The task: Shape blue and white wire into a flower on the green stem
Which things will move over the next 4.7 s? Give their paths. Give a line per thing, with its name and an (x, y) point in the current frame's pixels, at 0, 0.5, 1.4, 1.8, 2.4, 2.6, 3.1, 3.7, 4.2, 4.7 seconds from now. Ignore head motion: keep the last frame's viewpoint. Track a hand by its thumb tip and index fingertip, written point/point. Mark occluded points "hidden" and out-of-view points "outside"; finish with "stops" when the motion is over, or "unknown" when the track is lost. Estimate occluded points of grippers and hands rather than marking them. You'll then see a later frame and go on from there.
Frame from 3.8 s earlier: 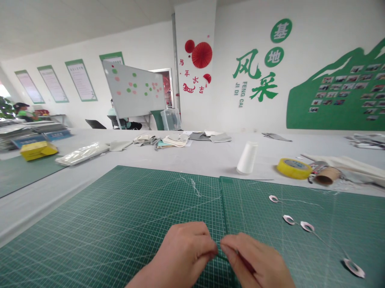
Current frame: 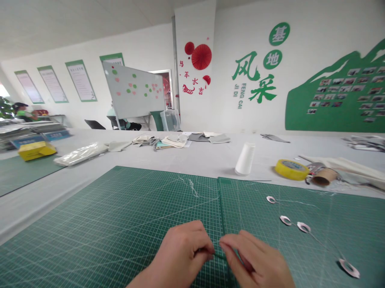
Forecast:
blue and white wire flower on green stem: (220, 257) (239, 260) (227, 229) (219, 247) (236, 241) (226, 220) (225, 222) (218, 243) (243, 279) (220, 212)
left hand: (207, 252)/(214, 262) (219, 262)/(216, 257) (201, 235)/(209, 237) (205, 243)/(218, 251) (212, 247)/(216, 244) (209, 236)/(208, 231) (206, 235)/(210, 231) (206, 242)/(220, 249) (217, 270)/(228, 268) (208, 237)/(207, 226)

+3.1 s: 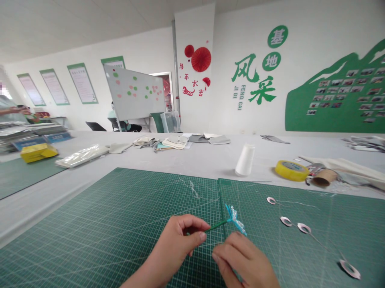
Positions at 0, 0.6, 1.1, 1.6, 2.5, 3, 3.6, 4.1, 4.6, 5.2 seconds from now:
blue and white wire flower on green stem: (225, 222) (218, 243) (243, 279) (220, 213) (227, 225) (225, 221) (220, 248) (240, 280) (231, 233) (223, 219)
left hand: (207, 236)/(211, 232) (206, 243)/(221, 250) (218, 270)/(228, 268) (208, 238)/(207, 227) (215, 246)/(215, 236) (211, 240)/(212, 231) (206, 242)/(223, 249) (218, 274)/(228, 271) (210, 245)/(215, 240) (208, 237)/(209, 232)
right hand: (220, 254)/(214, 262) (228, 248)/(220, 245) (225, 249)/(229, 257) (222, 237)/(222, 247) (215, 245)/(215, 257) unknown

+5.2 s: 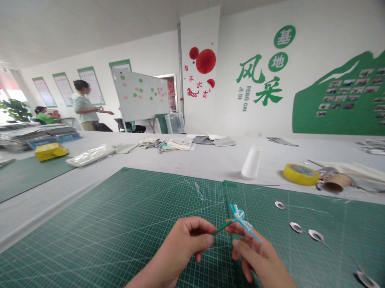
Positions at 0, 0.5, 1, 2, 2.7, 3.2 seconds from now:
blue and white wire flower on green stem: (231, 222) (238, 231) (231, 223) (230, 221) (235, 227) (237, 230)
left hand: (216, 240)/(216, 235) (224, 251)/(224, 244) (226, 244)/(221, 239) (222, 240)/(224, 239) (221, 245)/(224, 245) (221, 247)/(225, 247)
right hand: (228, 237)/(225, 228) (222, 245)/(223, 259) (223, 245)/(225, 262) (222, 245)/(225, 263) (218, 245)/(223, 263) (217, 247)/(222, 261)

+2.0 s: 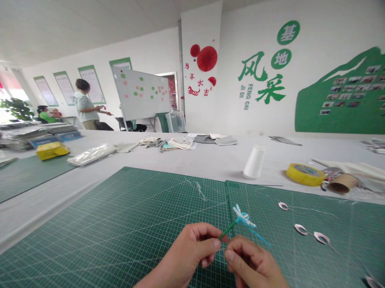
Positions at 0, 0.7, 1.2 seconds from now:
blue and white wire flower on green stem: (234, 224) (239, 230) (241, 233)
left hand: (226, 244)/(227, 242) (225, 249)/(227, 248) (225, 251)/(229, 250)

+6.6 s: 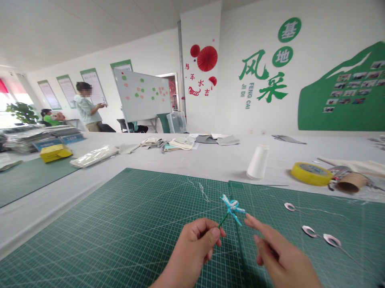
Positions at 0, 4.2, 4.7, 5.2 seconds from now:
blue and white wire flower on green stem: (228, 214) (240, 231) (239, 227) (234, 250)
left hand: (222, 228)/(225, 237) (232, 244)/(227, 244) (226, 241)/(226, 240) (223, 249)/(234, 258)

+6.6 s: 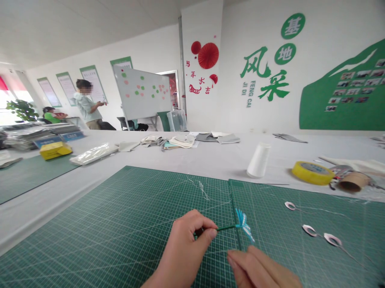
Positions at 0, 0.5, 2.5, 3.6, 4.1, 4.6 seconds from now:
blue and white wire flower on green stem: (233, 226) (235, 255) (238, 258) (230, 222) (239, 241) (243, 266)
left hand: (213, 230)/(219, 236) (217, 246)/(228, 256) (219, 249)/(232, 257) (215, 230)/(219, 231) (217, 237)/(229, 241) (219, 253)/(232, 261)

